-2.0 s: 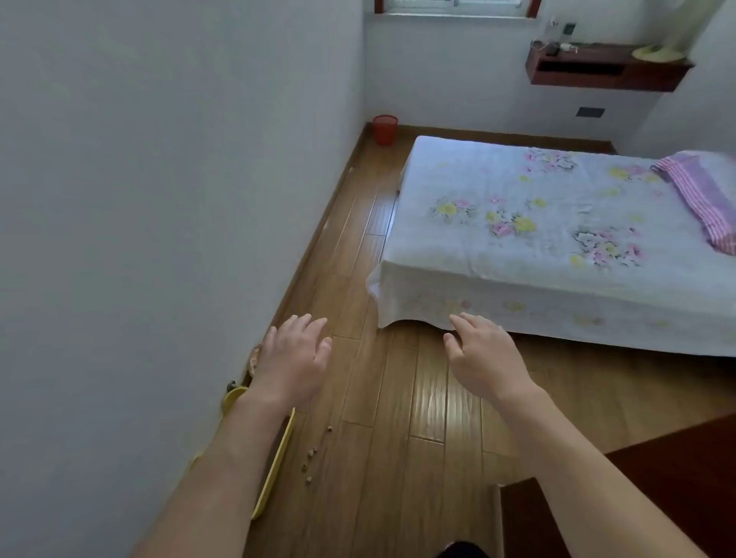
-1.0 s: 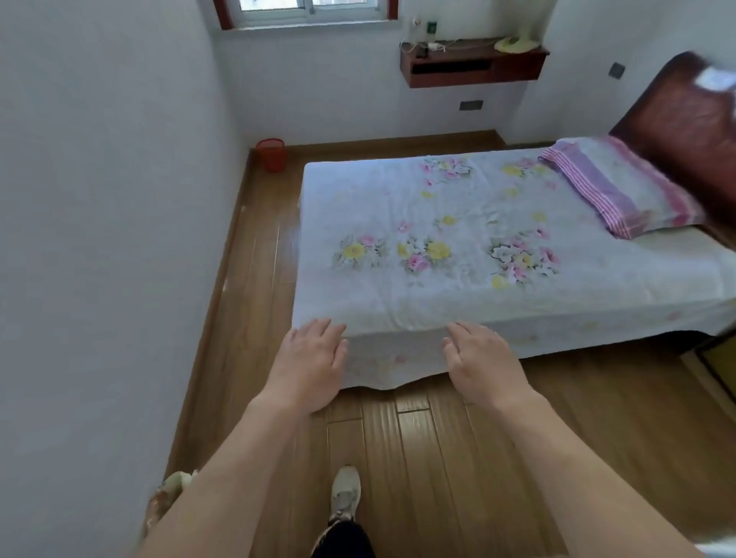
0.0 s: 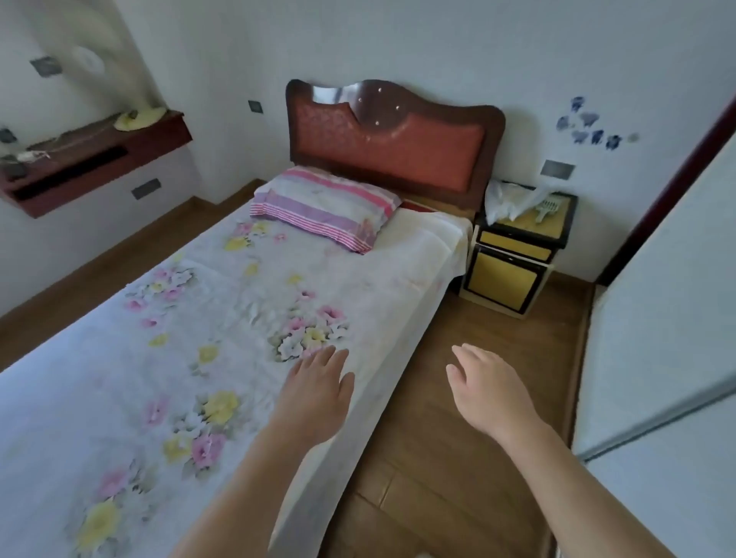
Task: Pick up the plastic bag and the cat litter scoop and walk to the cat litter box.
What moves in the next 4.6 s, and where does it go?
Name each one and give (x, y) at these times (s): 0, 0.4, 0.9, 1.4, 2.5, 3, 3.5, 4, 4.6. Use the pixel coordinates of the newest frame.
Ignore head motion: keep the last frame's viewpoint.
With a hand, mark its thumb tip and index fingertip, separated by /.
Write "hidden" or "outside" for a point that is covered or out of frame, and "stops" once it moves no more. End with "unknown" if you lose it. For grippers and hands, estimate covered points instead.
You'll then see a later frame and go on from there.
clear plastic bag with yellow smiley face: (512, 200) (512, 200) (512, 200) (512, 200) (514, 200) (515, 202) (523, 186) (530, 154) (529, 126)
pale blue slotted litter scoop: (547, 208) (547, 208) (547, 208) (547, 208) (548, 205) (549, 206) (558, 196) (576, 173) (574, 137)
left hand: (350, 368)/(347, 344) (412, 255)/(409, 242) (473, 183)/(472, 177) (508, 160)/(504, 155) (507, 196)/(492, 187) (503, 198)/(501, 195) (510, 180)/(507, 180) (518, 151)/(519, 146) (519, 125)/(517, 123)
right hand: (451, 361)/(453, 342) (490, 263)/(495, 254) (527, 194)/(535, 192) (559, 166)/(566, 164) (542, 206)/(547, 214) (538, 213)/(541, 215) (545, 204)/(546, 206) (563, 183)/(565, 185) (565, 150)/(570, 153)

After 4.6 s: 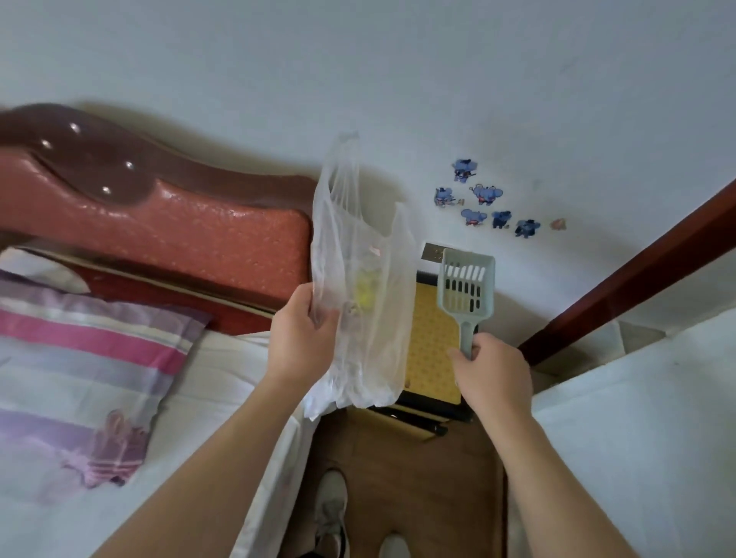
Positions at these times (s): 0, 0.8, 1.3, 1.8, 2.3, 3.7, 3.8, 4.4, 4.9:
clear plastic bag with yellow smiley face: (362, 305) outside hidden hidden hidden hidden hidden hidden hidden
pale blue slotted litter scoop: (466, 299) (148, 427) outside hidden hidden hidden hidden hidden hidden
left hand: (338, 304)/(330, 310) outside unknown
right hand: (450, 345)/(460, 360) (153, 515)/(175, 505) outside unknown

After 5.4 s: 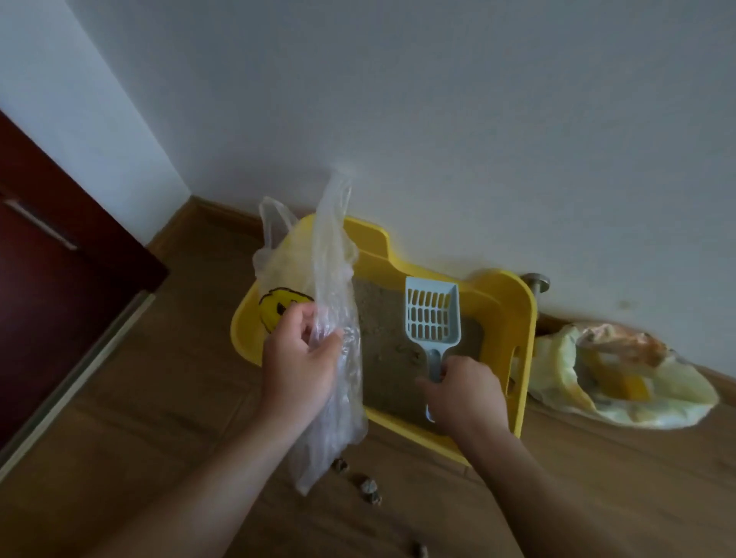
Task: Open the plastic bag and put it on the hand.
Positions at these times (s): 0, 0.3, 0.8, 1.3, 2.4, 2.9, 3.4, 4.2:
clear plastic bag with yellow smiley face: (316, 322) (331, 328) (338, 332) (339, 340) (239, 417) (202, 474) (177, 537) (197, 505)
pale blue slotted litter scoop: (432, 331) (445, 337) (450, 348) (452, 352) (415, 431) stops
left hand: (343, 329)/(329, 315) (358, 335)/(347, 319) (364, 338)/(354, 323) (359, 342)/(351, 327) (185, 470)/(184, 447) (165, 505)/(150, 487) (105, 513)/(118, 483) (178, 453)/(190, 425)
right hand: (418, 377)/(430, 378) (431, 379)/(443, 376) (433, 382)/(449, 379) (437, 376)/(450, 379) (263, 403)/(276, 318) (237, 436)/(249, 440) (219, 468)/(232, 463) (196, 531)/(227, 490)

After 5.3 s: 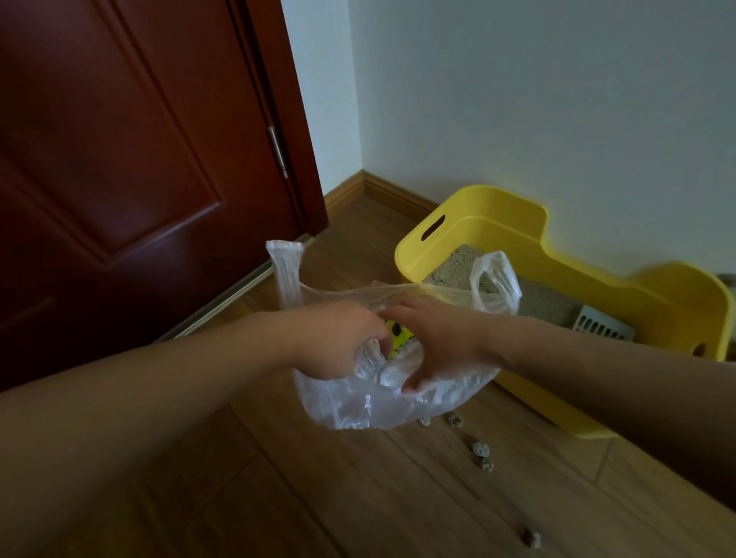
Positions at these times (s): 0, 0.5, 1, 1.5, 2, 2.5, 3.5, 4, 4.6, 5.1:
clear plastic bag with yellow smiley face: (385, 359) (391, 381) (394, 378) (385, 391) (395, 397) (396, 384) (399, 403) (399, 396) (391, 397) (392, 411)
left hand: (356, 362)/(395, 348) (355, 396)/(404, 382) (360, 398)/(392, 352) (308, 426)/(356, 350) (356, 388)/(366, 395) (362, 364)/(371, 379) (300, 392)/(319, 389) (374, 407)/(387, 349) (338, 439)/(352, 344) (350, 359)/(379, 349)
right hand: (402, 391)/(373, 305) (399, 373)/(386, 328) (434, 413)/(413, 324) (451, 464)/(439, 349) (430, 451)/(414, 341) (415, 394)/(405, 351) (435, 456)/(420, 345) (418, 449)/(419, 339) (430, 459)/(430, 341) (435, 452)/(434, 333)

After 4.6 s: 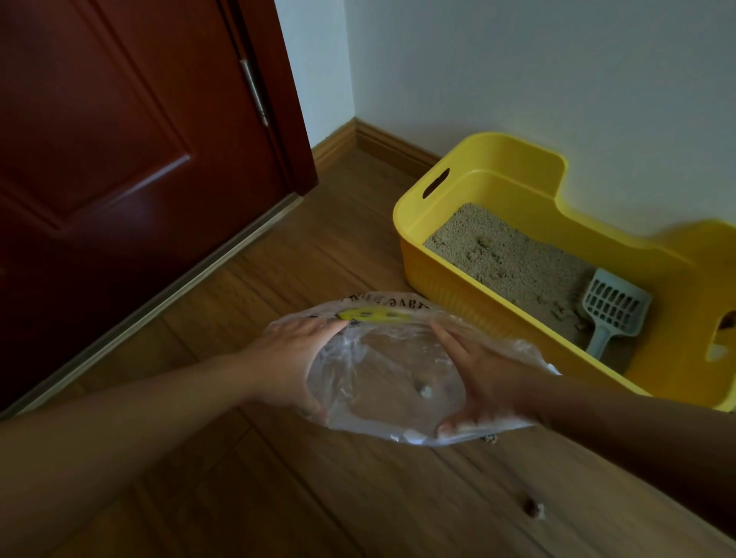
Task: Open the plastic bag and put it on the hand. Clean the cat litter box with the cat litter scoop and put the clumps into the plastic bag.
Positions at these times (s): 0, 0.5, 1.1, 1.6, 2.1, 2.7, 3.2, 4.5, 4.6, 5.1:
clear plastic bag with yellow smiley face: (391, 374) (392, 388) (409, 394) (401, 375) (413, 380) (412, 383) (402, 399) (385, 394) (387, 395) (389, 385)
left hand: (334, 419)/(347, 316) (345, 333)/(377, 321) (374, 315)/(405, 282) (409, 305)/(437, 264) (435, 318)/(465, 273) (412, 319)/(443, 272) (407, 326)/(441, 274) (338, 317)/(382, 292) (336, 320)/(386, 287) (350, 316)/(385, 290)
right hand: (434, 440)/(433, 312) (440, 434)/(439, 304) (456, 345)/(468, 245) (524, 286)/(543, 263) (569, 332)/(591, 325) (539, 292)/(559, 292) (446, 394)/(416, 347) (480, 349)/(464, 354) (483, 351)/(464, 355) (468, 350)/(454, 321)

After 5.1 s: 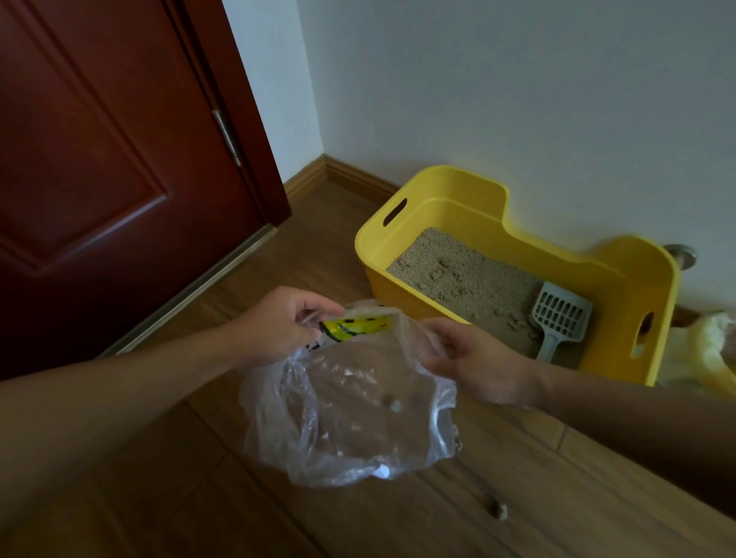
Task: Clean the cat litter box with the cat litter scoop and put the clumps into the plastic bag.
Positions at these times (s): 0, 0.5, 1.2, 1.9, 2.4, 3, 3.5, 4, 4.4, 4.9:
clear plastic bag with yellow smiley face: (351, 397) (377, 378) (397, 381) (405, 382) (415, 386) (415, 385) (409, 388) (405, 380) (404, 380) (384, 365)
pale blue slotted litter scoop: (559, 320) (559, 320) (561, 312) (553, 307) (530, 290) (521, 305) (522, 319) (544, 345) (547, 352) (503, 330)
left hand: (315, 336)/(345, 310) (347, 316)/(369, 296) (375, 309)/(396, 290) (384, 310)/(405, 292) (399, 305)/(425, 287) (416, 297)/(447, 283) (413, 297)/(438, 281) (419, 296)/(444, 283) (418, 298)/(442, 284) (391, 283)/(413, 267)
right hand: (420, 360)/(408, 335) (483, 308)/(491, 285) (521, 336)/(545, 336) (541, 339)/(549, 336) (558, 329)/(552, 319) (569, 326)/(563, 319) (569, 331)/(567, 328) (587, 345)/(597, 348) (586, 345)/(594, 347) (534, 334)/(533, 339)

